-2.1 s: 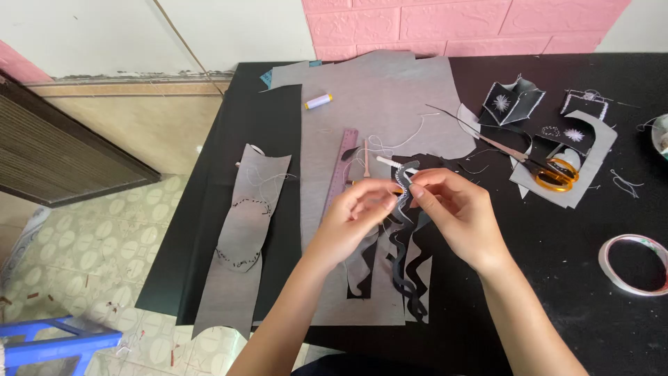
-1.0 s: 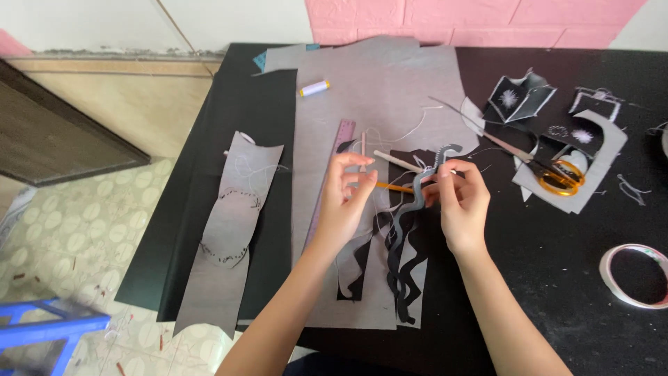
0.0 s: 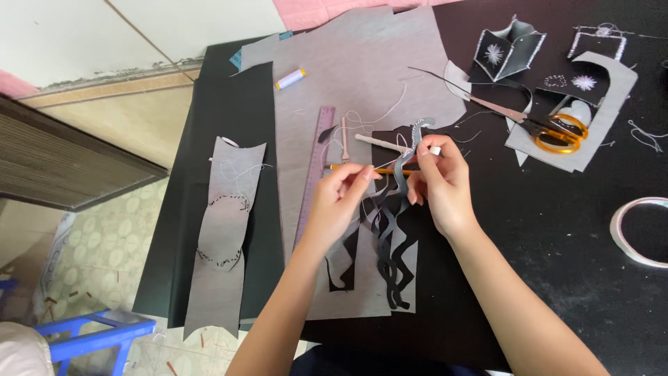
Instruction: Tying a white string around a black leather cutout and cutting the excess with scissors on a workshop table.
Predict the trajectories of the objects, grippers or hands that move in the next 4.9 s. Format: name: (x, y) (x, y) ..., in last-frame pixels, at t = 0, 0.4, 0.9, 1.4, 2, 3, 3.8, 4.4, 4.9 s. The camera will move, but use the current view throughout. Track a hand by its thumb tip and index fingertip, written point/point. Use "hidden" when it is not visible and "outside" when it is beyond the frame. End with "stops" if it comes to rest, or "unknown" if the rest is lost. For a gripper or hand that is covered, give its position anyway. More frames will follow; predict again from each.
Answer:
wavy black leather strip with white stitching: (400, 186) (410, 179) (421, 180) (411, 184) (388, 192) (391, 192) (392, 196) stops
white string: (378, 169) (366, 177) (341, 176) (334, 162) (371, 175) (383, 184) (384, 185) (373, 178) (374, 180)
left hand: (372, 171)/(377, 174) (352, 181)/(358, 183) (288, 185)/(293, 190) (287, 188)/(279, 178) (380, 172)/(377, 169) (393, 193)/(390, 179) (389, 192)/(386, 182) (369, 181)/(370, 171) (371, 182)/(370, 180)
right hand: (424, 147)/(420, 147) (433, 144)/(428, 145) (445, 143)/(440, 140) (425, 153)/(425, 153) (403, 165)/(403, 162) (408, 167)/(411, 163) (402, 168)/(403, 164) (403, 165)/(404, 164) (397, 170)/(398, 168)

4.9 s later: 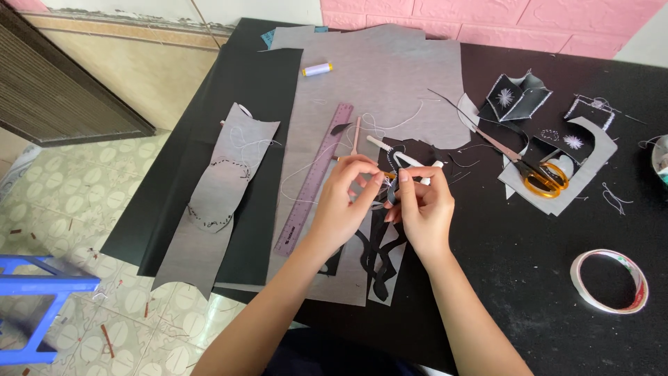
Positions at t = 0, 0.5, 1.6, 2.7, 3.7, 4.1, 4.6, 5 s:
wavy black leather strip with white stitching: (391, 198) (388, 200) (383, 203) (384, 203) (364, 218) stops
orange-handled scissors: (520, 162) (520, 162) (520, 162) (520, 162) (522, 166) (516, 189) (443, 235) (436, 224)
white string: (383, 178) (383, 181) (375, 184) (380, 185) (360, 186) stops
left hand: (381, 179)/(379, 177) (385, 181)/(381, 182) (374, 181)/(375, 181) (383, 182)/(384, 176) (357, 174)/(363, 178) (353, 174)/(360, 176) (354, 175)/(362, 176) (358, 178)/(364, 180)
right hand: (405, 174)/(405, 174) (399, 177)/(400, 175) (392, 177)/(393, 178) (393, 177)/(392, 178) (551, 190)/(551, 187) (533, 214)/(526, 185) (450, 270)/(448, 231) (445, 256)/(438, 218)

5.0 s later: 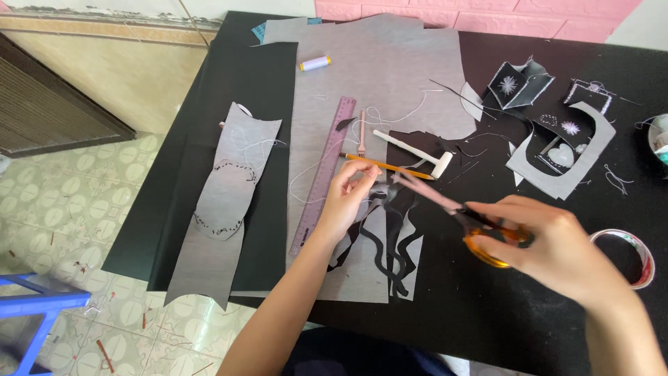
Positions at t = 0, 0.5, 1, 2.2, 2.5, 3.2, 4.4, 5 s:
wavy black leather strip with white stitching: (389, 212) (389, 212) (389, 212) (389, 212) (389, 212) (389, 212) (405, 219) (426, 212)
orange-handled scissors: (461, 213) (439, 212) (440, 217) (440, 218) (439, 216) (504, 223) (528, 211) (528, 211)
white string: (376, 180) (379, 181) (379, 181) (380, 182) (382, 183) (380, 182) (389, 191) (396, 209)
left hand: (376, 172)/(381, 173) (379, 172)/(383, 178) (378, 171)/(383, 175) (380, 178)/(383, 176) (379, 178)/(381, 179) (376, 175)/(379, 173) (383, 175)/(385, 181) (362, 174)/(354, 147)
right hand: (475, 244)/(466, 207) (454, 237)/(440, 210) (453, 240)/(437, 215) (453, 241)/(438, 215) (452, 240)/(435, 215) (510, 259)/(511, 221) (395, 215)/(395, 209) (422, 231)/(438, 209)

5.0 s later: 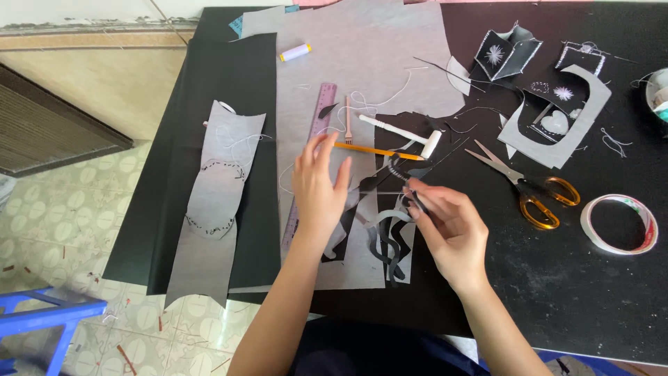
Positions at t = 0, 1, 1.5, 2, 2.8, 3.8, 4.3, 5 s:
wavy black leather strip with white stitching: (411, 194) (432, 156) (455, 148) (453, 163) (475, 170) (472, 172) (450, 169) (450, 159)
white string: (381, 193) (421, 141) (414, 146) (415, 162) (395, 167) (357, 163) (436, 151) (426, 151)
left hand: (347, 161)/(335, 135) (420, 152)/(428, 125) (398, 153)/(402, 149) (401, 165)/(404, 160) (388, 166)/(390, 163) (334, 167)/(339, 149) (439, 159)/(439, 160) (410, 153)/(409, 159)
right hand: (410, 213)/(423, 190) (437, 157)/(430, 146) (457, 153)/(449, 144) (459, 151)/(447, 148) (481, 140)/(460, 136) (475, 145)/(457, 138) (458, 151)/(443, 145) (455, 142)/(445, 138)

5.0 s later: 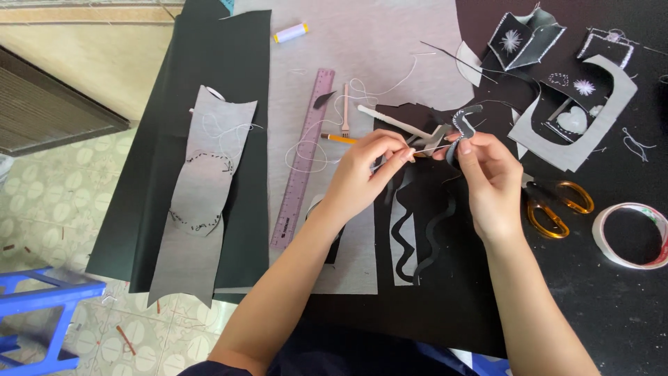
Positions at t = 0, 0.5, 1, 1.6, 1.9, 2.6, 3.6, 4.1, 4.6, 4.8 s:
wavy black leather strip with white stitching: (452, 162) (463, 173) (450, 191) (449, 197) (451, 197) (451, 197) (449, 200) (446, 199) stops
white string: (426, 150) (429, 154) (419, 163) (405, 168) (399, 165) (411, 170) (419, 168) stops
left hand: (408, 152)/(407, 160) (408, 154)/(408, 159) (400, 159)/(398, 162) (384, 158)/(382, 169) (377, 153)/(370, 164) (389, 174)/(391, 172) (400, 166)/(402, 164) stops
right hand: (459, 141)/(448, 136) (468, 151)/(460, 145) (447, 164)/(450, 162) (449, 170)/(457, 158) (450, 170)/(458, 158) (453, 163)/(454, 155) (433, 183)/(444, 154) (437, 184)/(447, 159) (436, 182)/(444, 163) (437, 176)/(443, 164)

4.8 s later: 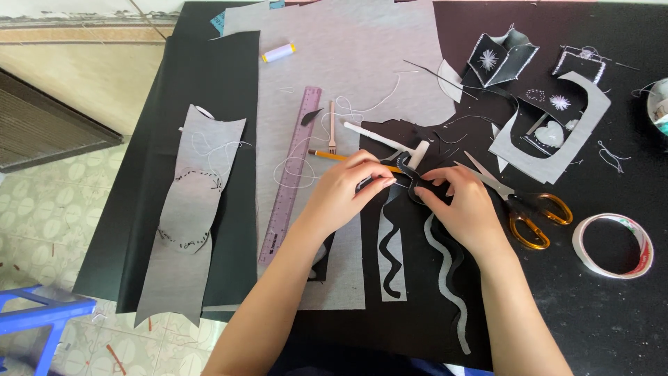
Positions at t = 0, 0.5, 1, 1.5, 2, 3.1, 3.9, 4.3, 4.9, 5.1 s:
wavy black leather strip with white stitching: (428, 212) (424, 214) (433, 203) (436, 191) (433, 181) (425, 194) (406, 205) (411, 203) (415, 197) (417, 195)
white string: (401, 184) (400, 182) (400, 174) (389, 162) (386, 161) (377, 153) (377, 167) (382, 164) (389, 158) (391, 160)
left hand: (387, 183)/(389, 179) (388, 181)/(390, 177) (385, 172)/(386, 169) (371, 156)/(371, 154) (370, 157)/(369, 155) (356, 148)/(361, 155) (359, 150)/(363, 154) (360, 151)/(363, 155) (365, 153)/(370, 157) (372, 155)/(375, 161)
right hand: (421, 191)/(426, 179) (405, 197)/(421, 185) (418, 186)/(420, 184) (427, 171)/(415, 178) (428, 170)/(417, 170) (417, 175)/(414, 164) (398, 200)/(394, 182) (403, 193)/(402, 180) (417, 172)/(420, 156) (420, 170)/(424, 152)

